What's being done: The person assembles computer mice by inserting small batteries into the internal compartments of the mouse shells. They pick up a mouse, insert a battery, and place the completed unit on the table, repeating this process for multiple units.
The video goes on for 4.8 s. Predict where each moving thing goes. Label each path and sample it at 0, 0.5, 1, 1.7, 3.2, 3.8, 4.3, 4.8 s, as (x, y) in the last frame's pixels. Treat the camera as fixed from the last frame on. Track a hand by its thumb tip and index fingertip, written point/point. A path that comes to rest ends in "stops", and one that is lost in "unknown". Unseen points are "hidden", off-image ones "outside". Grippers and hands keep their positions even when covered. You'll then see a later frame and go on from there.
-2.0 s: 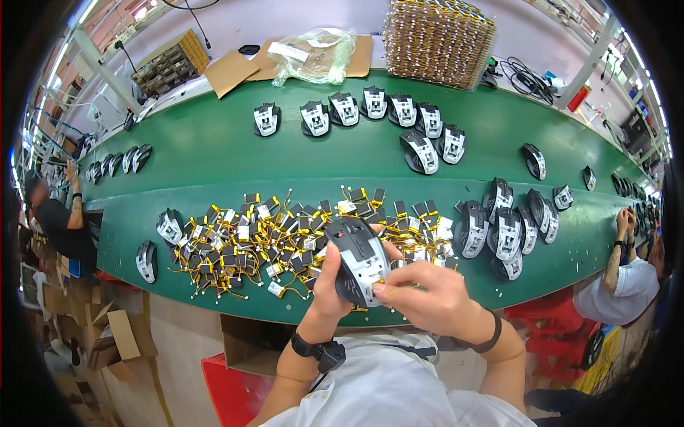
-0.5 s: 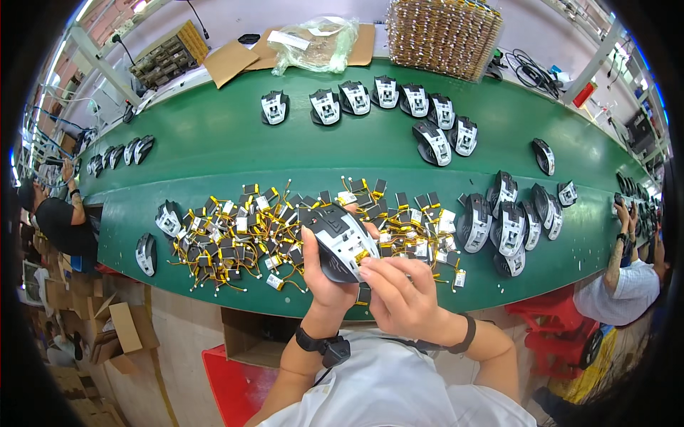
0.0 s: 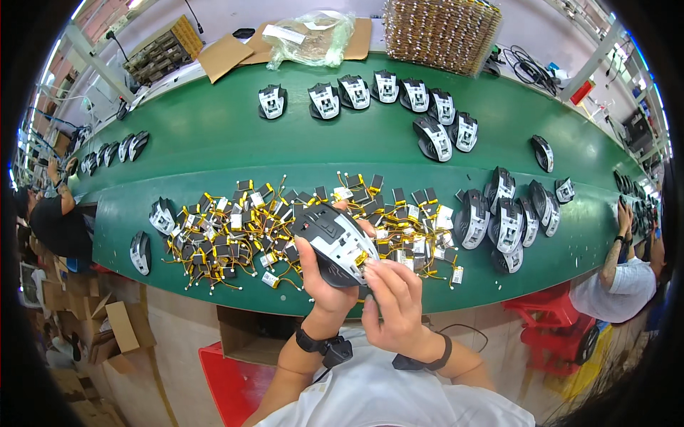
black and silver mouse: (336, 246) (340, 245) (352, 243) (352, 238) (540, 154) stops
black and silver mouse: (271, 101) (271, 101) (271, 101) (271, 101) (271, 101) (271, 101) (252, 86) (187, 118)
black and silver mouse: (324, 101) (324, 101) (324, 101) (324, 101) (324, 101) (338, 97) (282, 97) (190, 129)
black and silver mouse: (354, 92) (354, 92) (354, 92) (354, 92) (354, 92) (354, 92) (354, 50) (251, 106)
black and silver mouse: (385, 86) (385, 86) (385, 86) (385, 86) (385, 86) (385, 86) (378, 38) (232, 117)
black and silver mouse: (414, 95) (414, 95) (414, 95) (414, 95) (414, 95) (414, 95) (405, 57) (258, 119)
small battery with yellow tape: (359, 259) (361, 259) (376, 259) (387, 253) hidden hidden hidden hidden
left hand: (290, 239)/(345, 205) (297, 233)/(351, 207) (318, 229)/(369, 206) (332, 223)/(374, 204) (362, 258)/(369, 222) (375, 118)/(364, 79) (312, 124)/(298, 96) (283, 107)/(273, 80)
right hand: (376, 298)/(364, 274) (384, 291)/(368, 271) (396, 283)/(385, 265) (405, 299)/(403, 280) (452, 112)/(475, 103) (436, 111)/(458, 86) (376, 102)/(385, 74) (325, 96)/(329, 70)

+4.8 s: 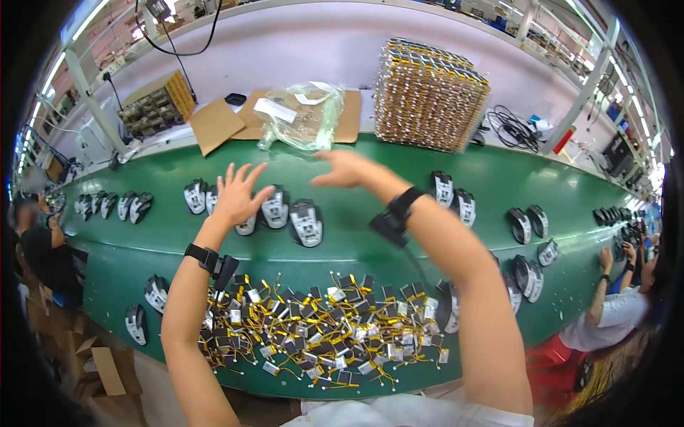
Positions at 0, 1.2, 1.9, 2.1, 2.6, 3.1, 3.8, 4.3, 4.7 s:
black and silver mouse: (246, 218) (224, 280) stops
black and silver mouse: (442, 189) (287, 184) (295, 256) stops
black and silver mouse: hidden (397, 249) (357, 356) (297, 391) (320, 378) (326, 378) (330, 379) (335, 375) (329, 372)
small battery with yellow tape: hidden hidden hidden hidden (373, 370) (372, 384) hidden hidden hidden
left hand: (273, 196)/(263, 164) (322, 216)/(318, 185) (363, 297)/(339, 206) (288, 392)/(284, 287) (307, 366)/(309, 310) (309, 370)/(315, 310) (316, 369)/(324, 314) (310, 346)/(340, 322) (295, 347)/(332, 322)
right hand: (315, 185)/(318, 154) (379, 264)/(362, 236) (352, 288)/(358, 244) (399, 321)/(396, 305) (372, 358)/(364, 352) (378, 375)/(372, 370) (370, 382)/(369, 378) (375, 383)/(366, 376) (371, 386)/(362, 381)

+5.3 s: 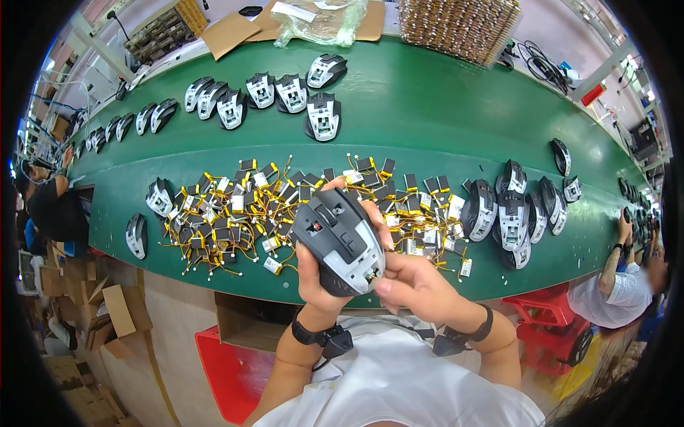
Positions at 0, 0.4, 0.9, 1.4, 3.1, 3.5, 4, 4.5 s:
black and silver mouse: (340, 241) (341, 245) (329, 240) (341, 230) (339, 236) (347, 236) (362, 238) (354, 234)
small battery with yellow tape: hidden hidden (381, 289) (376, 263) (369, 257) (369, 261) (378, 257) (373, 253)
left hand: (289, 242)/(340, 178) (293, 250)/(339, 181) (280, 240)/(322, 180) (297, 226)/(331, 180) (295, 223)/(339, 189) (305, 219)/(353, 189) (324, 218)/(373, 191) (313, 217)/(360, 189)
right hand: (374, 285)/(372, 285) (376, 281)/(368, 287) (381, 284)/(368, 273) (390, 260)/(390, 243) (379, 280)/(374, 262) (374, 284)/(374, 265) (386, 271)/(395, 260) (388, 266)/(388, 255)

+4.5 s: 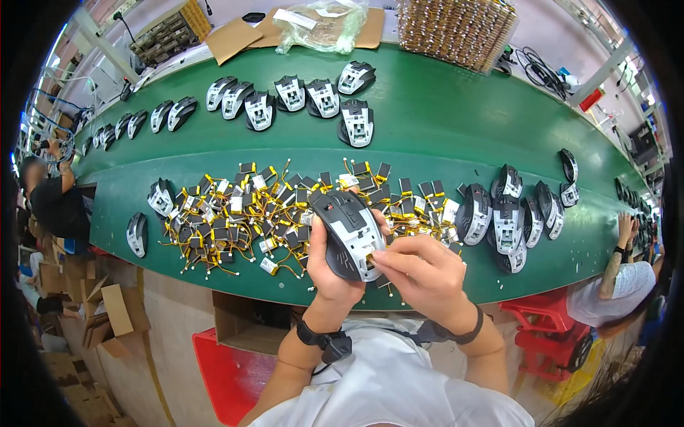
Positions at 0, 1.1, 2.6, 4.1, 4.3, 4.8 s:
black and silver mouse: (348, 235) (315, 233) (455, 135) (447, 132) stops
black and silver mouse: (357, 123) (357, 123) (361, 123) (334, 208) (332, 211) (329, 210)
small battery with yellow tape: (367, 253) (348, 254) hidden (450, 141) stops
small battery with yellow tape: hidden hidden hidden (414, 218) (402, 220) (387, 239)
left hand: (309, 217)/(356, 192) (285, 218)/(331, 186) (387, 126)/(357, 99) (302, 213)/(321, 198) (307, 213)/(325, 193) (310, 216)/(319, 189)
right hand: (381, 266)/(381, 254) (369, 285)/(353, 264) (448, 141)/(451, 117) (415, 200)/(405, 193) (407, 208)/(401, 191) (388, 227)/(388, 215)

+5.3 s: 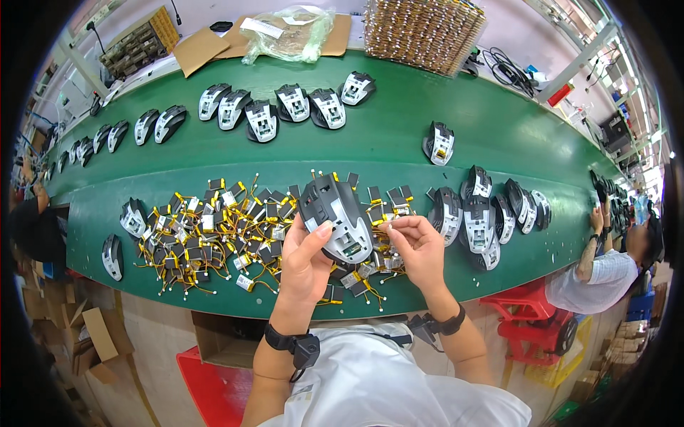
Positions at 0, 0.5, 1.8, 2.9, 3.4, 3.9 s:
black and silver mouse: (337, 219) (333, 219) (326, 238) (337, 256) (334, 256) (331, 248)
left hand: (326, 227)/(325, 201) (323, 229)/(322, 203) (326, 251)/(329, 197) (316, 243)/(323, 200) (316, 242)/(321, 202) (311, 229)/(320, 200)
right hand: (392, 232)/(393, 223) (388, 239)/(399, 217) (372, 277)/(375, 272) (378, 301)/(369, 285) (382, 305)/(370, 287) (365, 291)/(356, 275)

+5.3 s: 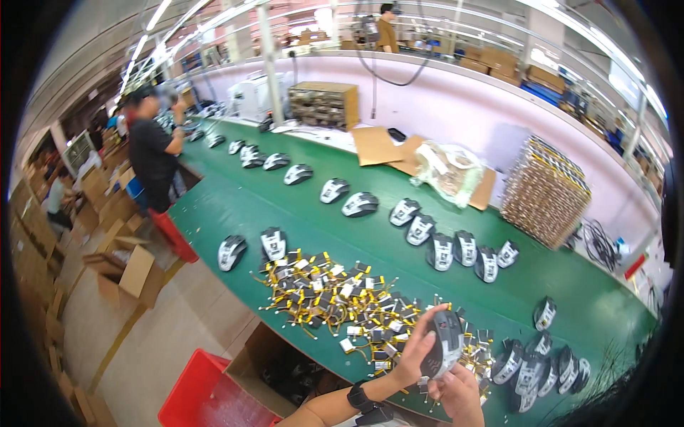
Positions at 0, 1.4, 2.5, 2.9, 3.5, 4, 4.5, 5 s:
black and silver mouse: (442, 343) (430, 332) (430, 334) (436, 341) (434, 338) (434, 338) (437, 335) (544, 299)
small battery with yellow tape: hidden (446, 360) (437, 355) (445, 357) (443, 352) (440, 353) (438, 353) (545, 305)
left hand: (432, 334)/(444, 307) (412, 314)/(432, 296) (414, 313)/(437, 302) (423, 321)/(442, 309) (417, 316)/(442, 308) (417, 319)/(442, 310) (419, 314)/(450, 306) (453, 344)/(458, 316)
right hand: (449, 377)/(436, 368) (448, 366)/(453, 354) (440, 378)/(443, 360) (449, 364)/(458, 361) (443, 366)/(452, 357) (437, 378)/(441, 363) (464, 376)/(473, 349) (543, 291)/(543, 300)

